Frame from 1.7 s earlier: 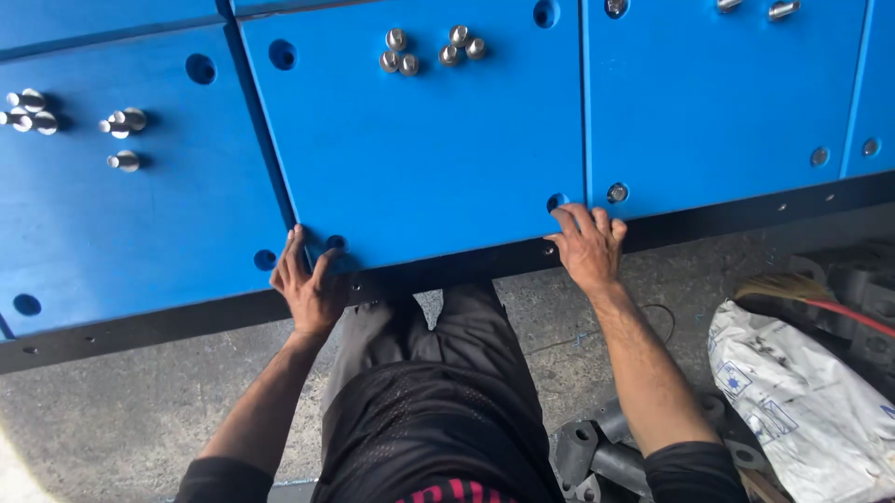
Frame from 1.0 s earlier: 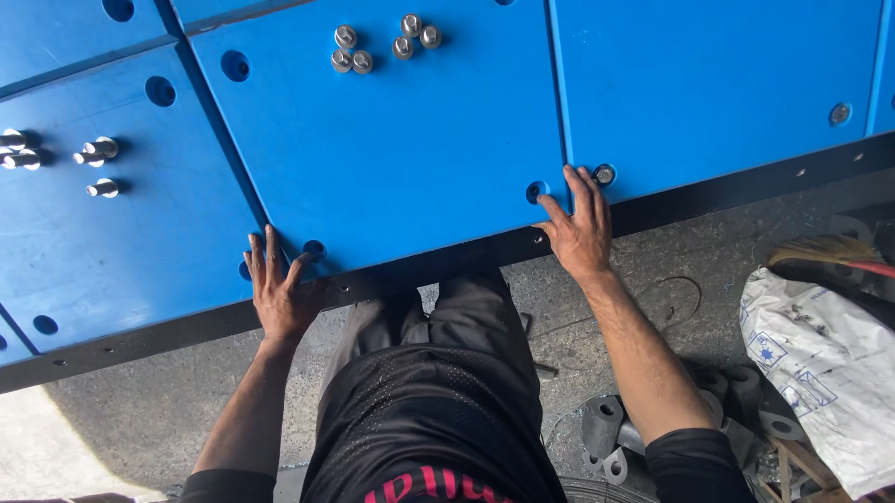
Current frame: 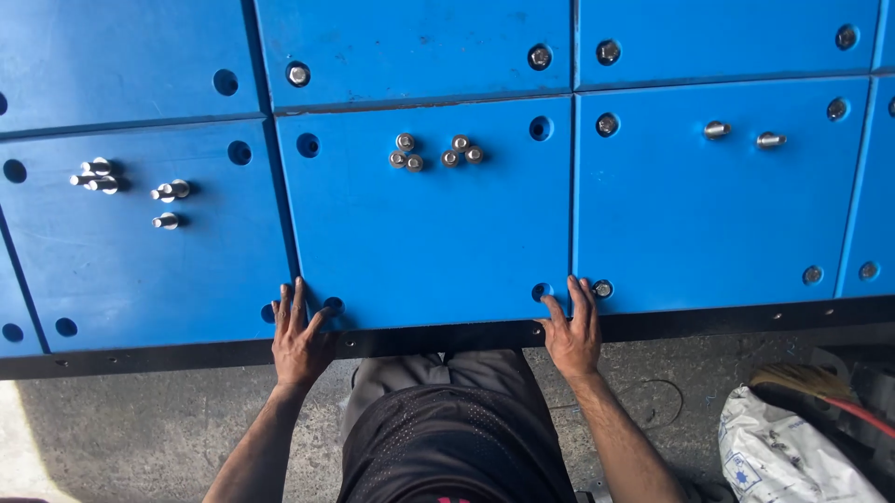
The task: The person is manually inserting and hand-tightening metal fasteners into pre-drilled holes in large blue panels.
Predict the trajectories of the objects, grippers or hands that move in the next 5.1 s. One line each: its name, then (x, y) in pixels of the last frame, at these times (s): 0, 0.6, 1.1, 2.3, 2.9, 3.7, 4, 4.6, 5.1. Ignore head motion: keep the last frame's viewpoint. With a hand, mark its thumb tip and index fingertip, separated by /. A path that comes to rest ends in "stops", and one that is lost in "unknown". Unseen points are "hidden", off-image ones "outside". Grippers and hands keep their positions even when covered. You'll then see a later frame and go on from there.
silver hex bolt: (397, 159) (397, 159) (397, 159) (397, 159) (368, 166) (308, 209) (287, 194) (289, 178) (291, 166)
silver hex bolt: (474, 154) (474, 154) (474, 154) (474, 154) (479, 161) (518, 138) (521, 146) stops
left hand: (342, 332)/(334, 308) (345, 352)/(340, 327) (343, 347)/(332, 327) (336, 295)/(319, 280) (378, 173)/(367, 162) (318, 211)/(309, 210) (294, 194)/(287, 191) (286, 180)/(287, 165) (285, 176)/(281, 154)
right hand: (535, 317)/(544, 295) (542, 329)/(560, 306) (536, 327)/(550, 306) (501, 268)/(510, 257) (474, 160)/(487, 152) (522, 147)/(522, 132) (518, 152)/(532, 140) (527, 158)/(551, 149) (522, 155)/(549, 142)

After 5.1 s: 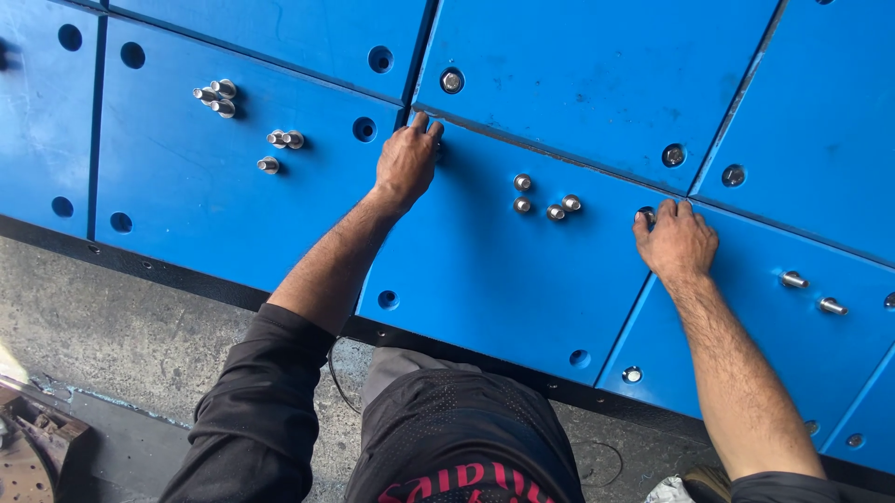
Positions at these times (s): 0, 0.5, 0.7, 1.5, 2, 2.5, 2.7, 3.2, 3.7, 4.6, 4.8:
silver hex bolt: (522, 205) (522, 205) (522, 205) (522, 205) (522, 205) (522, 205) (522, 205) (522, 205) (522, 205) (506, 204) (450, 235)
silver hex bolt: (572, 204) (572, 204) (572, 204) (572, 204) (572, 204) (572, 204) (572, 204) (572, 204) (572, 204) (609, 277) (595, 324)
left hand: (426, 151)/(432, 131) (423, 158)/(430, 150) (424, 155)/(426, 147) (432, 145)/(435, 144) (433, 147)/(432, 146) (429, 147)/(440, 140) (435, 141)/(427, 133) (429, 146)/(441, 138) (431, 140)/(423, 132) (514, 208)/(506, 198) (456, 238)/(448, 228)
right hand: (640, 219)/(667, 217) (643, 222)/(663, 209) (644, 220)/(663, 207) (641, 218)/(663, 209) (640, 219)/(662, 208) (640, 212)/(662, 221) (641, 215)/(662, 205) (634, 209)/(656, 212) (632, 217)/(656, 204) (593, 271)/(601, 271) (582, 325)/(587, 314)

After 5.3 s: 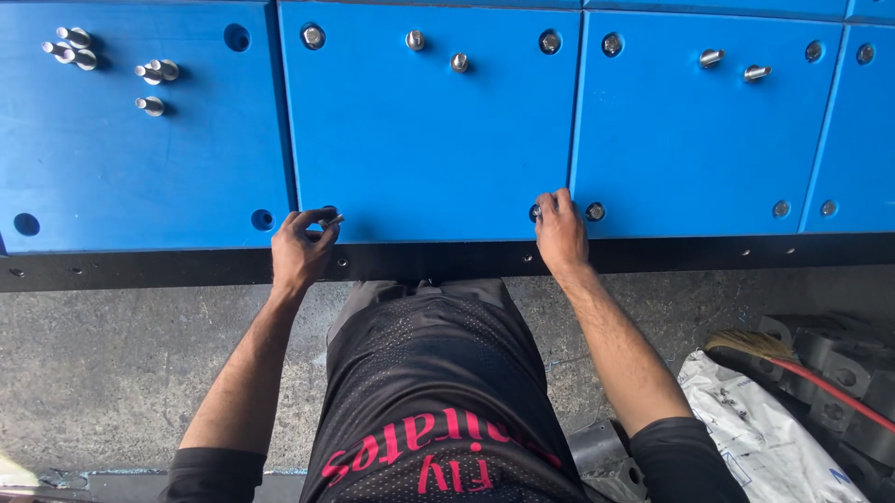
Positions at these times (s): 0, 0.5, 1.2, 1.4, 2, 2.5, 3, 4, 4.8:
silver hex bolt: (330, 222) (333, 225) (340, 238) hidden hidden hidden hidden hidden hidden
left hand: (337, 224)/(331, 211) (335, 230)/(324, 216) (337, 240)/(343, 231) (334, 249)/(342, 222) (347, 242)/(340, 233) (348, 246)/(341, 222) (352, 246)/(354, 217) (359, 245)/(366, 220) (347, 252)/(349, 231)
right hand: (538, 220)/(541, 203) (548, 214)/(564, 208) (547, 219)/(567, 217) (545, 219)/(572, 205) (545, 218)/(571, 208) (546, 224)/(570, 204) (553, 213)/(573, 207) (556, 219)/(574, 214) (547, 235)/(563, 230)

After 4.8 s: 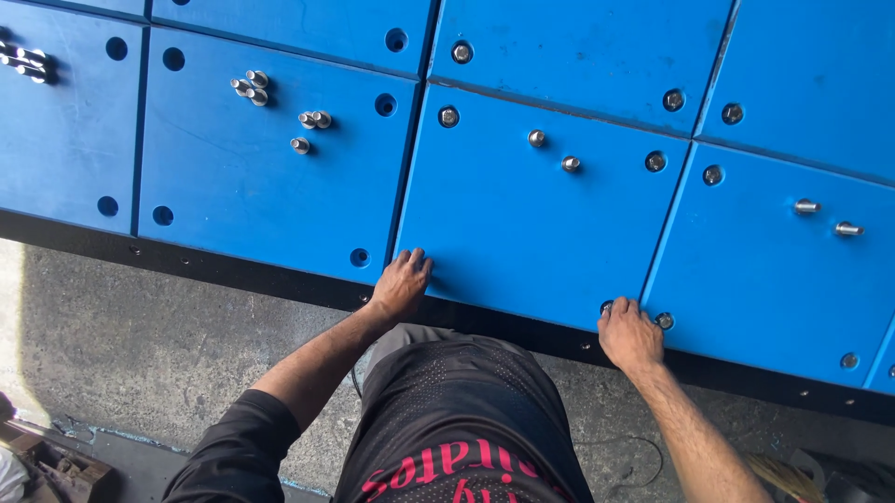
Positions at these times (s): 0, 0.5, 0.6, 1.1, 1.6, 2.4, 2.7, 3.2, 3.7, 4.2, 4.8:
silver hex bolt: (607, 307) (607, 308) (605, 305) (790, 341) stops
silver hex bolt: (537, 138) (537, 138) (537, 138) (530, 140) (608, 219) (713, 325) stops
silver hex bolt: (571, 163) (571, 163) (571, 163) (564, 164) (580, 303) (756, 335) stops
left hand: (414, 282)/(422, 263) (414, 309)/(431, 262) (417, 297)/(438, 265) (545, 148)/(542, 119) (543, 293)/(546, 281) (433, 145)/(421, 134) (429, 72)/(414, 44) (438, 62)/(426, 27) (436, 61)/(434, 28) (442, 62)/(440, 32) (443, 63)/(441, 35)
right hand: (605, 315)/(622, 314) (604, 312)/(621, 320) (602, 309)/(618, 304) (556, 172)/(572, 151) (576, 305)/(586, 294) (585, 201)/(597, 191) (612, 133)/(630, 109) (633, 115)/(645, 101) (638, 108)/(648, 98) (635, 115)/(645, 108) (631, 115)/(643, 107)

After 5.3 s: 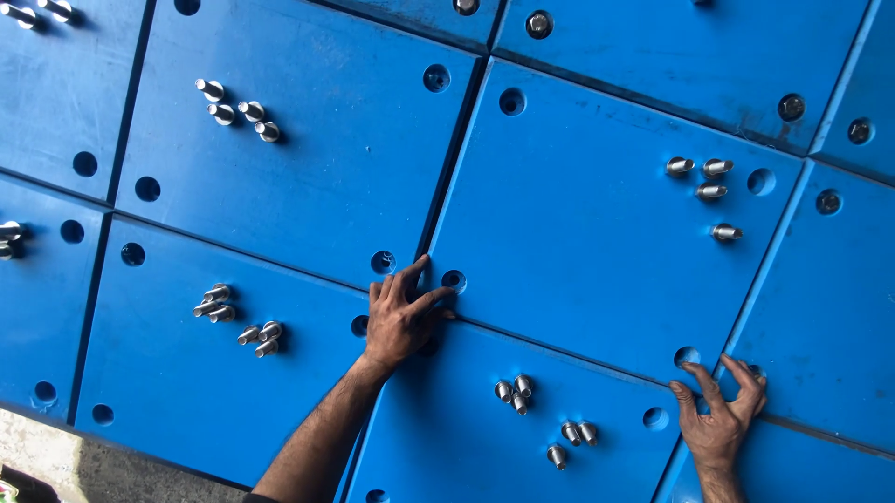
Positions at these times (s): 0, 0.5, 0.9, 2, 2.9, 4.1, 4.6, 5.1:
silver hex bolt: (726, 233) (726, 233) (726, 233) (726, 233) (776, 340) (706, 361) (711, 368) (707, 356)
left hand: (450, 318)/(450, 289) (454, 312)/(456, 285) (459, 303)/(464, 277) (464, 296)/(467, 274) (453, 292)/(467, 269) stops
right hand: (667, 385)/(685, 369) (671, 386)/(691, 370) (682, 381)/(701, 363) (685, 387)/(704, 370) (743, 325)/(754, 320) (684, 359)/(711, 356) (692, 363)/(716, 368) (688, 349)/(707, 366)

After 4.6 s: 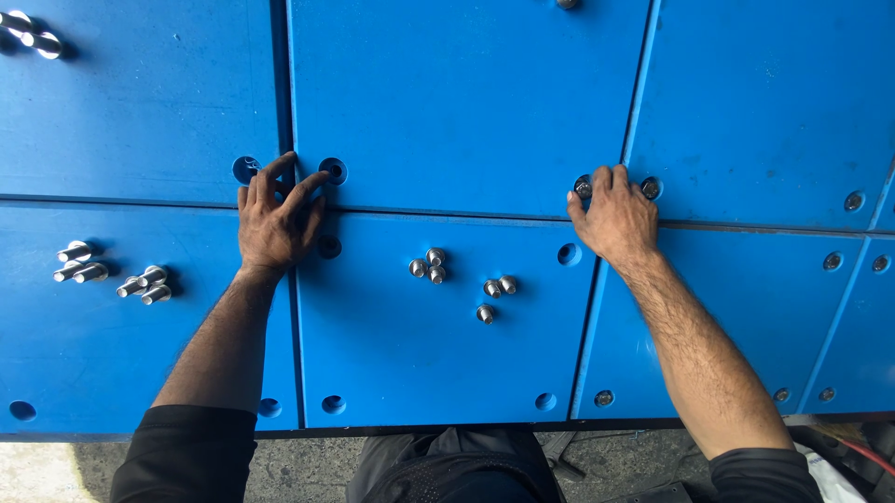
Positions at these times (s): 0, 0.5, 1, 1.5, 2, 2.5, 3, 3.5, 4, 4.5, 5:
silver hex bolt: (583, 189) (585, 180) (582, 177) (583, 176) (584, 176) (589, 172) stops
silver hex bolt: (566, 3) (566, 3) (566, 3) (566, 3) (566, 3) (566, 3) outside outside outside stops
left hand: (320, 203)/(323, 175) (320, 201)/(324, 173) (319, 199)/(322, 170) (320, 200)/(325, 171) (323, 197)/(326, 165) (329, 199)/(330, 168) (339, 209)/(329, 170) (340, 212)/(331, 173) (338, 212)/(331, 174) (331, 212)/(325, 175) (330, 211)/(322, 173)
right hand: (576, 193)/(603, 191) (576, 182)/(599, 193) (576, 186)/(599, 184) (575, 180)/(601, 196) (576, 184)/(600, 182) (584, 160)/(610, 174) outside outside outside outside outside

